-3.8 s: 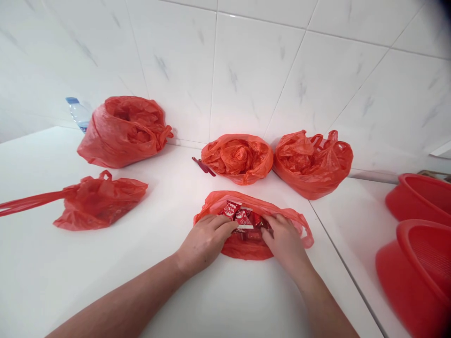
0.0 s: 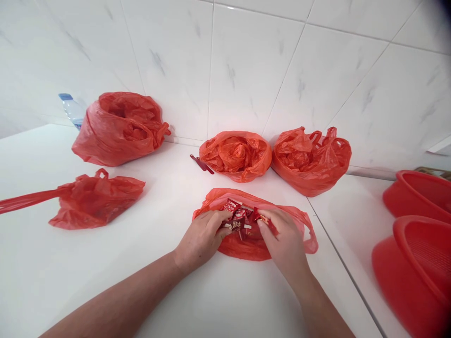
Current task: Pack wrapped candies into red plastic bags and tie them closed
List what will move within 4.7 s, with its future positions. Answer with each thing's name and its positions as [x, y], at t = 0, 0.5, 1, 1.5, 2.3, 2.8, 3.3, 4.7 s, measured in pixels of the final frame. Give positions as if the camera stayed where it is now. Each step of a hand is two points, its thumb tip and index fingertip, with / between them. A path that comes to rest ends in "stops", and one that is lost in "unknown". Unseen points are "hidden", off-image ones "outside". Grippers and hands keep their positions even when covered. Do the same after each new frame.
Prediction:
left hand: [227, 226]/[233, 217] [230, 231]/[231, 213] [229, 231]/[232, 212] [229, 229]/[235, 216] [227, 228]/[234, 227] [236, 240]/[236, 216] [231, 233]/[235, 232] [227, 233]/[236, 219]
right hand: [262, 221]/[257, 213] [249, 230]/[244, 217] [247, 231]/[242, 216] [244, 236]/[240, 213] [241, 238]/[237, 224] [248, 231]/[253, 241] [242, 236]/[243, 237] [245, 231]/[250, 244]

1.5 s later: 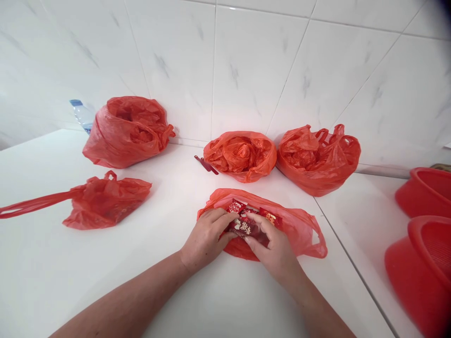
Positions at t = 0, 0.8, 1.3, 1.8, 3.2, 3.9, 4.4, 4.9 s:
left hand: [235, 229]/[240, 217] [232, 228]/[239, 228] [242, 241]/[241, 217] [237, 233]/[241, 233] [233, 234]/[241, 219] [230, 228]/[237, 215] [231, 229]/[235, 207] [229, 229]/[236, 215]
right hand: [249, 237]/[245, 214] [247, 239]/[242, 224] [253, 232]/[259, 242] [248, 237]/[249, 237] [251, 232]/[256, 245] [249, 234]/[251, 240] [250, 231]/[258, 243] [250, 233]/[249, 239]

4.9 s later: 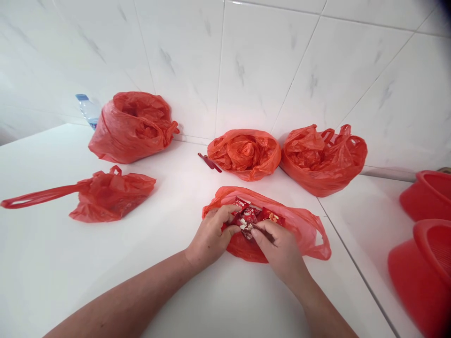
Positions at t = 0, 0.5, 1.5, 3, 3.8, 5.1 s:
left hand: [232, 225]/[240, 212] [233, 225]/[242, 209] [235, 227]/[242, 208] [243, 236]/[246, 233] [244, 233]/[244, 226] [237, 225]/[242, 231]
right hand: [254, 230]/[252, 236] [256, 229]/[256, 238] [258, 227]/[263, 242] [252, 237]/[250, 242] [257, 229]/[256, 240] [256, 229]/[253, 235]

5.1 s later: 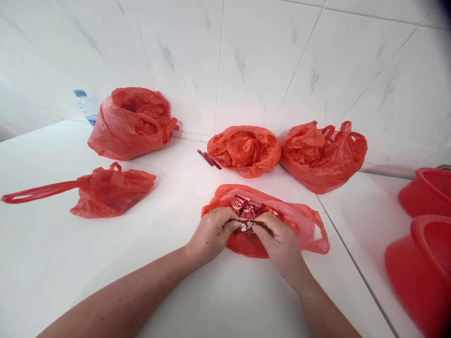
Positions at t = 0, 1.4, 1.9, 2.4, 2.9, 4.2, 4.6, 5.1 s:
left hand: [237, 221]/[242, 227] [239, 221]/[237, 232] [240, 230]/[253, 224] [238, 228]/[246, 210] [240, 226]/[252, 215] [232, 217]/[239, 208] [240, 230]/[252, 219] [236, 226]/[249, 220]
right hand: [255, 225]/[252, 230] [252, 231]/[248, 237] [251, 231]/[248, 230] [253, 227]/[256, 237] [254, 227]/[256, 240] [260, 220]/[256, 213] [266, 232]/[260, 224] [272, 228]/[265, 223]

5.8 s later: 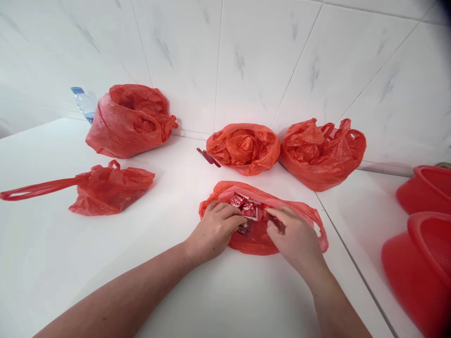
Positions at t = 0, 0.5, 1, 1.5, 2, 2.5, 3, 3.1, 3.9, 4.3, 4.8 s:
red and white wrapped candy: [249, 210] [248, 212] [244, 219] [244, 224] [241, 227] [240, 220] [258, 222] [258, 222] [253, 212] stops
red and white wrapped candy: [237, 200] [237, 200] [237, 200] [237, 200] [237, 200] [237, 200] [237, 200] [237, 200] [237, 207] [236, 208] [242, 219]
left hand: [237, 222]/[248, 222] [235, 226]/[246, 230] [242, 226]/[247, 209] [242, 224]/[240, 226] [240, 220]/[239, 223] [234, 215]/[235, 212] [242, 227]/[242, 209] [242, 227]/[242, 211] [231, 217]/[240, 209] [225, 211]/[238, 208] [228, 214]/[242, 213]
right hand: [271, 219]/[266, 210] [253, 220]/[255, 224] [255, 223]/[256, 231] [245, 229]/[245, 226] [244, 232]/[249, 235] [251, 229]/[265, 237] [269, 219]/[276, 231] [269, 217]/[274, 230] [261, 221]/[257, 207] [265, 216]/[265, 198] [254, 223]/[254, 201]

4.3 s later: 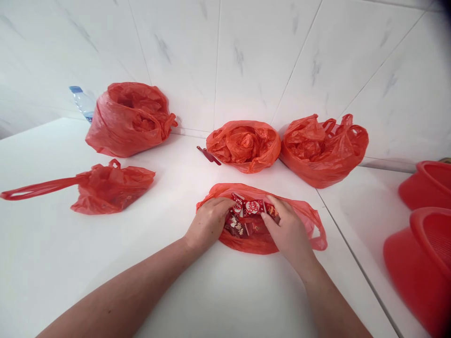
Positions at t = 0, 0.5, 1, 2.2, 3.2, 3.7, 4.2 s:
red and white wrapped candy: [253, 207] [253, 207] [253, 207] [255, 206] [259, 200] [246, 210] [246, 213]
red and white wrapped candy: [237, 206] [243, 216] [246, 221] [239, 210] [241, 213] hidden hidden
left hand: [226, 209]/[239, 206] [229, 211]/[243, 210] [246, 225]/[245, 219] [231, 212]/[237, 204] [235, 212]/[239, 203] [239, 214]/[235, 191] [242, 216]/[238, 209]
right hand: [266, 213]/[266, 195] [255, 220]/[255, 198] [252, 225]/[244, 224] [267, 210]/[262, 202] [265, 213]/[269, 204] [257, 221]/[258, 204] [258, 217]/[258, 226]

